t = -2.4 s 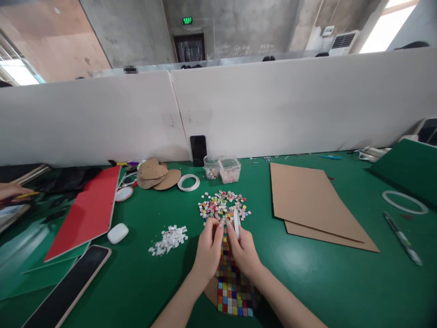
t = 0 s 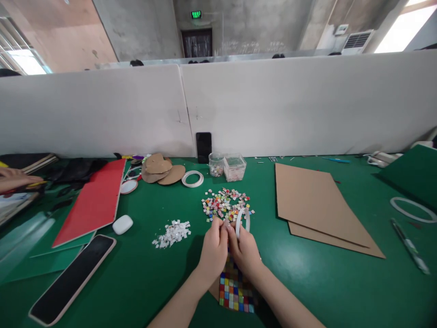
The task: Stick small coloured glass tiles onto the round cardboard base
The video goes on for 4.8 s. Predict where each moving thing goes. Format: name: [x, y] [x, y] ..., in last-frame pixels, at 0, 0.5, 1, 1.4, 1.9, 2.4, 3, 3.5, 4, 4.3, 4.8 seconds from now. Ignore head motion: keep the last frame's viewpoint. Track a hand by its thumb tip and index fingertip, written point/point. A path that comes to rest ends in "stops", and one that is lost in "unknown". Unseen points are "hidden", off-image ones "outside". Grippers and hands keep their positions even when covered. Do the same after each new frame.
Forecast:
left hand: [225, 225]/[225, 236] [220, 223]/[219, 232] [226, 226]/[226, 237] [224, 225]/[223, 235] [223, 224]/[227, 228] [214, 213]/[213, 229] [222, 217]/[222, 225] [220, 217]/[217, 227] [210, 210]/[207, 218] [194, 203]/[197, 208] [178, 215]/[166, 230]
right hand: [229, 228]/[224, 232] [233, 227]/[229, 232] [230, 227]/[226, 232] [230, 227]/[230, 238] [231, 224]/[234, 239] [229, 224]/[234, 243] [232, 222]/[235, 238] [234, 220]/[237, 237] stops

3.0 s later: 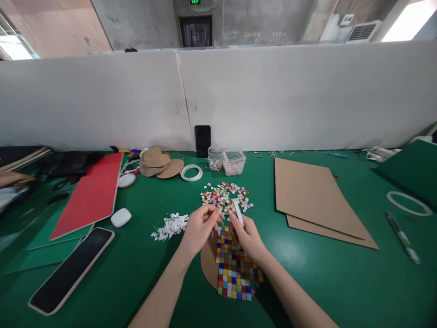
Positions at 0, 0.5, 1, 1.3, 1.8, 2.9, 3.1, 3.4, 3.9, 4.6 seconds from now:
left hand: [221, 210]/[220, 218] [219, 210]/[215, 220] [209, 203]/[206, 211] [193, 196]/[196, 201] [176, 208]/[165, 223] [169, 215]/[169, 219] [167, 215]/[169, 214] [166, 213]/[167, 203] [161, 210]/[158, 204] [171, 215]/[173, 209]

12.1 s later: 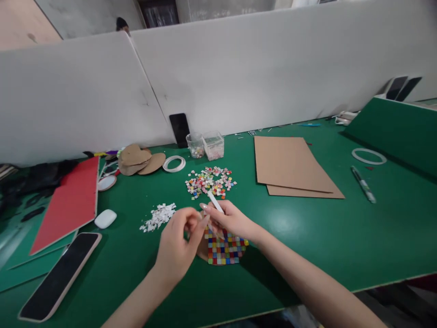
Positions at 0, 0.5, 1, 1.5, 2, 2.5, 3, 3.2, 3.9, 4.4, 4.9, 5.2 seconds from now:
white double-sided tape roll: [215, 202] [211, 209] [213, 211] [205, 209] [213, 207] [215, 207] [215, 205] [215, 205] [210, 216] [207, 210] [210, 208] [210, 206]
left hand: [206, 219]/[199, 213] [207, 221]/[203, 216] [202, 218]/[204, 201] [195, 209]/[197, 196] [202, 217]/[202, 195] [208, 224]/[204, 195] [209, 230]/[214, 206] [205, 225]/[205, 198] [195, 215]/[201, 206] [194, 213]/[197, 197] [197, 216]/[203, 202] [187, 209]/[192, 199]
right hand: [205, 207]/[212, 226] [202, 217]/[208, 230] [208, 219]/[216, 228] [209, 217]/[207, 227] [209, 223]/[213, 230] [210, 223]/[216, 233] [211, 217]/[219, 229] [211, 218]/[212, 229] [213, 227]/[204, 232] [209, 222]/[203, 231] [208, 220]/[207, 228] [211, 214]/[207, 217]

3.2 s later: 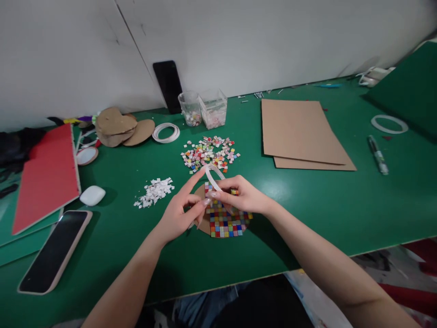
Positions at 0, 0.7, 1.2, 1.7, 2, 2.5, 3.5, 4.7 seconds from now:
white double-sided tape roll: [216, 180] [212, 192] [207, 185] [211, 183] [211, 181] [208, 186] stops
left hand: [206, 202]/[204, 172] [193, 191]/[199, 181] [192, 189]/[194, 171] [196, 193]/[202, 177] [183, 185]/[188, 173] [178, 173]/[186, 180] [188, 182]/[196, 187] [198, 190]/[195, 182]
right hand: [213, 195]/[214, 206] [218, 208]/[206, 212] [211, 201]/[203, 209] [210, 197]/[208, 205] [212, 190]/[207, 193] [211, 198]/[203, 198] [209, 197]/[203, 199] [210, 202]/[202, 204]

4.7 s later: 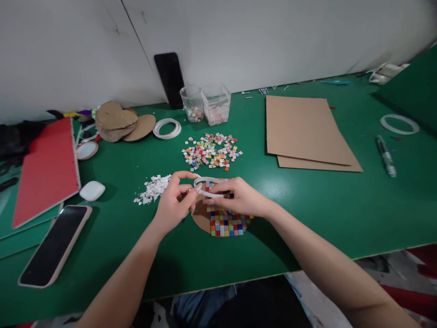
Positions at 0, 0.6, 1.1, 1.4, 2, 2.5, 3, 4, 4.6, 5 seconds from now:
white double-sided tape roll: [211, 188] [206, 183] [241, 173] [270, 170] [254, 180] [258, 182] [258, 182] [262, 189] [256, 187] [257, 191]
left hand: [199, 188]/[196, 180] [186, 180]/[179, 171] [149, 163]/[141, 160] [228, 185]/[224, 158] [229, 192]/[218, 162] [221, 198]/[222, 200] [217, 195]/[221, 193] [217, 190]/[219, 194] stops
right hand: [211, 201]/[203, 203] [204, 198]/[197, 202] [247, 177]/[241, 185] [249, 153]/[260, 184] [220, 185]/[230, 205] [223, 178]/[230, 198] [220, 179]/[231, 194] [222, 184]/[223, 195] [221, 187]/[227, 198] [221, 188]/[226, 199]

